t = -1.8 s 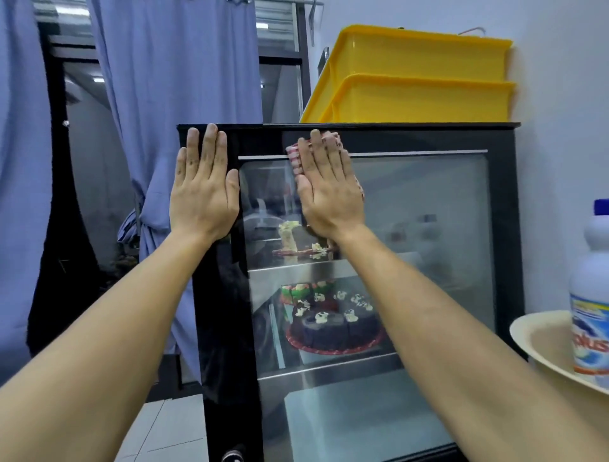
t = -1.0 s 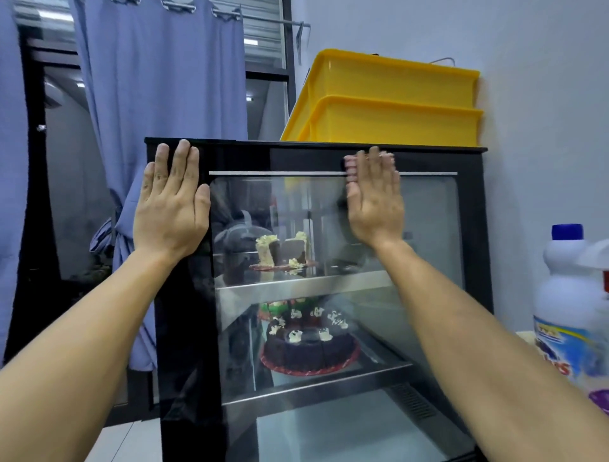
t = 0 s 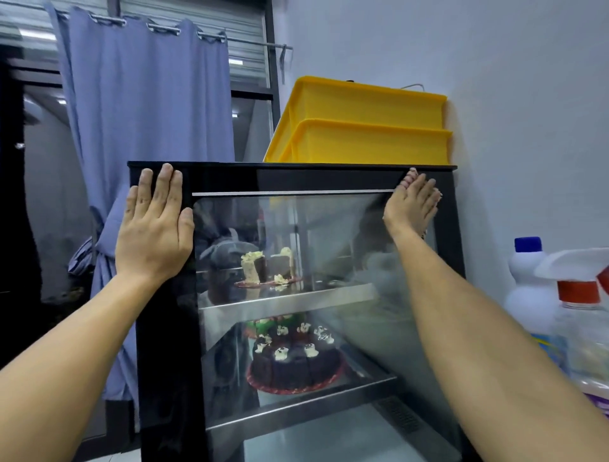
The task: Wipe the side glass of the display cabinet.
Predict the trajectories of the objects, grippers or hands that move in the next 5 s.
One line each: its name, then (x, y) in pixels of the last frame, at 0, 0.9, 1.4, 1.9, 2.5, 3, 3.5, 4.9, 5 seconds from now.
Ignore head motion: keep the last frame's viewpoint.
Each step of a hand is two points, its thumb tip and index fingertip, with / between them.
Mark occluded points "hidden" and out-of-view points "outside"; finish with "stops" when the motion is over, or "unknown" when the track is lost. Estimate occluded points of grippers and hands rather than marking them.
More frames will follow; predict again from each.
red and white checkered cloth: (416, 197) (414, 201) (445, 199) (336, 197) (395, 205) (328, 213) (283, 215) (174, 279) (175, 279)
left hand: (183, 210)/(167, 173) (185, 213)/(172, 173) (184, 213)/(174, 175) (186, 214)/(173, 176) (184, 215)/(174, 176) (187, 215)/(178, 175) (174, 209)/(195, 179) (169, 209)/(186, 177) (168, 207)/(185, 175)
right hand: (409, 186)/(430, 178) (401, 189)/(425, 175) (436, 191)/(455, 185) (312, 196)/(329, 167) (386, 188)/(409, 176) (304, 205)/(329, 178) (254, 213)/(273, 181) (153, 299)/(131, 267) (153, 305)/(129, 274)

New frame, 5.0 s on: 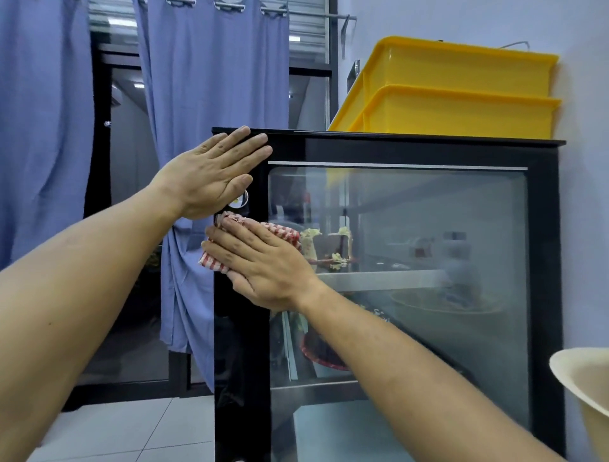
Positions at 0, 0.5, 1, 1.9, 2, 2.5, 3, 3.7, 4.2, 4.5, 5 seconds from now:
red and white checkered cloth: (249, 244) (304, 232) (384, 210) (446, 201) (516, 209) (549, 233) (491, 226) (447, 229) (346, 253) (377, 225) (277, 255)
left hand: (248, 172)/(264, 141) (259, 183)/(256, 145) (262, 202)/(246, 165) (266, 204)/(246, 166) (265, 204)/(246, 166) (267, 204)/(247, 166) (268, 203)/(247, 165) (267, 205)/(248, 165) (266, 209)/(249, 168) (244, 197)/(254, 160) (244, 196)/(257, 163)
right hand: (230, 266)/(210, 236) (283, 244)/(275, 209) (362, 216)/(368, 181) (429, 208)/(431, 174) (506, 200)/(521, 182) (544, 220)/(566, 212) (484, 216)/(509, 194) (427, 220)/(452, 197) (321, 267)/(323, 230) (351, 217)/(374, 185) (253, 269)/(256, 230)

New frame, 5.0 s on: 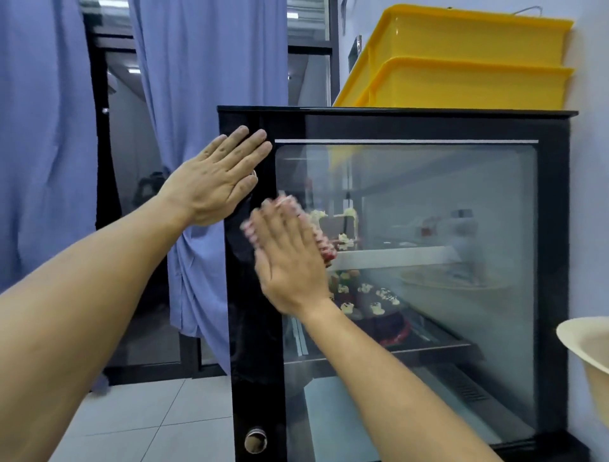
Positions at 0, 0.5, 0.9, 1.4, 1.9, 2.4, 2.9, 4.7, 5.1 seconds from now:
red and white checkered cloth: (287, 233) (260, 249) (262, 275) (339, 234) (392, 224) (472, 234) (490, 258) (518, 220) (476, 256)
left hand: (252, 175)/(265, 142) (252, 169)/(270, 138) (254, 170)/(271, 139) (274, 204)/(257, 165) (272, 208)/(258, 169) stops
right hand: (264, 248)/(265, 209) (243, 267)/(232, 232) (245, 298)/(228, 267) (316, 245)/(316, 208) (369, 227)/(377, 193) (456, 223)/(481, 205) (480, 236)/(508, 234) (513, 203)/(544, 198) (460, 239)/(483, 227)

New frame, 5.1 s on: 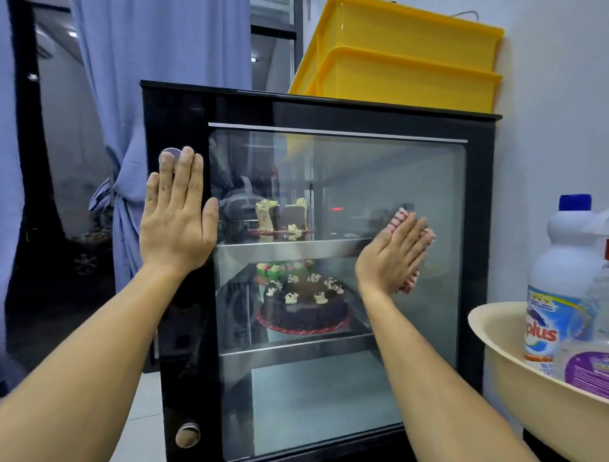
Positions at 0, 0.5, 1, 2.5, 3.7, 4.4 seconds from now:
red and white checkered cloth: (407, 248) (342, 227) (283, 231) (244, 244) (370, 289) (431, 246)
left hand: (207, 199)/(188, 155) (207, 199)/(189, 156) (192, 190)/(198, 148) (189, 172)/(193, 131) (198, 236)/(179, 197) (198, 237)/(177, 198)
right hand: (393, 231)/(416, 220) (317, 220)/(344, 191) (255, 231)/(277, 194) (223, 260)/(215, 225) (347, 273)/(374, 256) (415, 231)/(440, 216)

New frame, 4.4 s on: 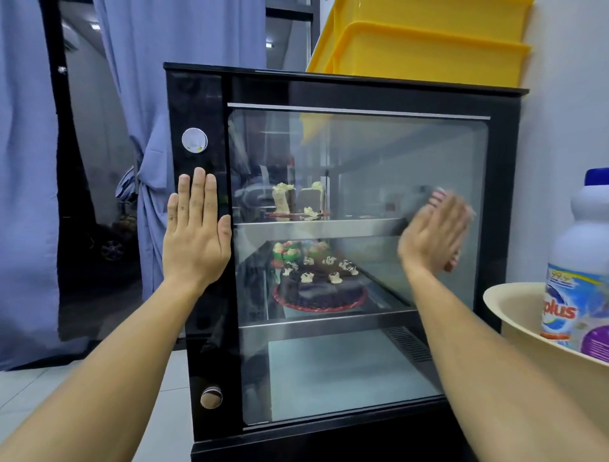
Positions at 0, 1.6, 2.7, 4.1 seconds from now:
red and white checkered cloth: (447, 226) (478, 204) (272, 285) (306, 278)
left hand: (218, 214)/(199, 177) (220, 217)/(201, 178) (223, 197)/(247, 170) (228, 261)/(213, 226)
right hand: (431, 211)/(458, 195) (470, 184)/(496, 177) (256, 304)/(239, 277) (280, 290)/(280, 256)

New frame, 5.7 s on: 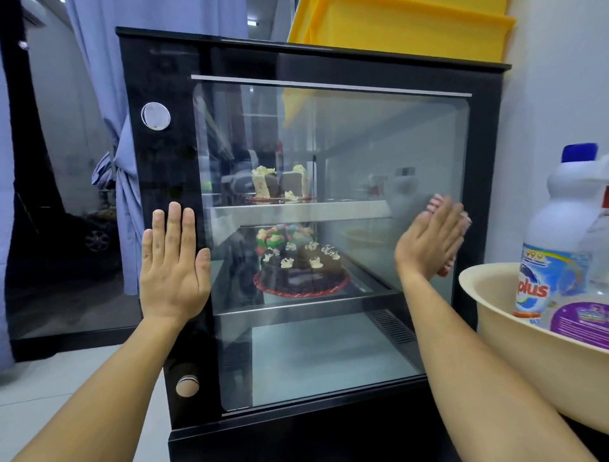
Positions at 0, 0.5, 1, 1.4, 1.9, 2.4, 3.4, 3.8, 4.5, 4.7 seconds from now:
red and white checkered cloth: (445, 232) (454, 217) (463, 258) (441, 284) (361, 261) (308, 252) (180, 321) (260, 290) (284, 278) (387, 285)
left hand: (199, 249)/(179, 211) (199, 250)/(179, 211) (201, 249)/(179, 211) (199, 249)/(179, 212) (199, 249)/(179, 212) (204, 206)/(219, 166) (206, 199)/(220, 162) (196, 212)/(192, 171) (197, 262)/(179, 226) (197, 263)/(179, 226)
right hand: (432, 217)/(455, 204) (443, 199)/(466, 186) (463, 238)/(480, 239) (424, 267)/(448, 254) (338, 260)/(354, 230) (283, 254)/(297, 219) (161, 356)/(131, 330) (231, 304)/(236, 268) (267, 294)/(255, 264) (370, 276)/(393, 255)

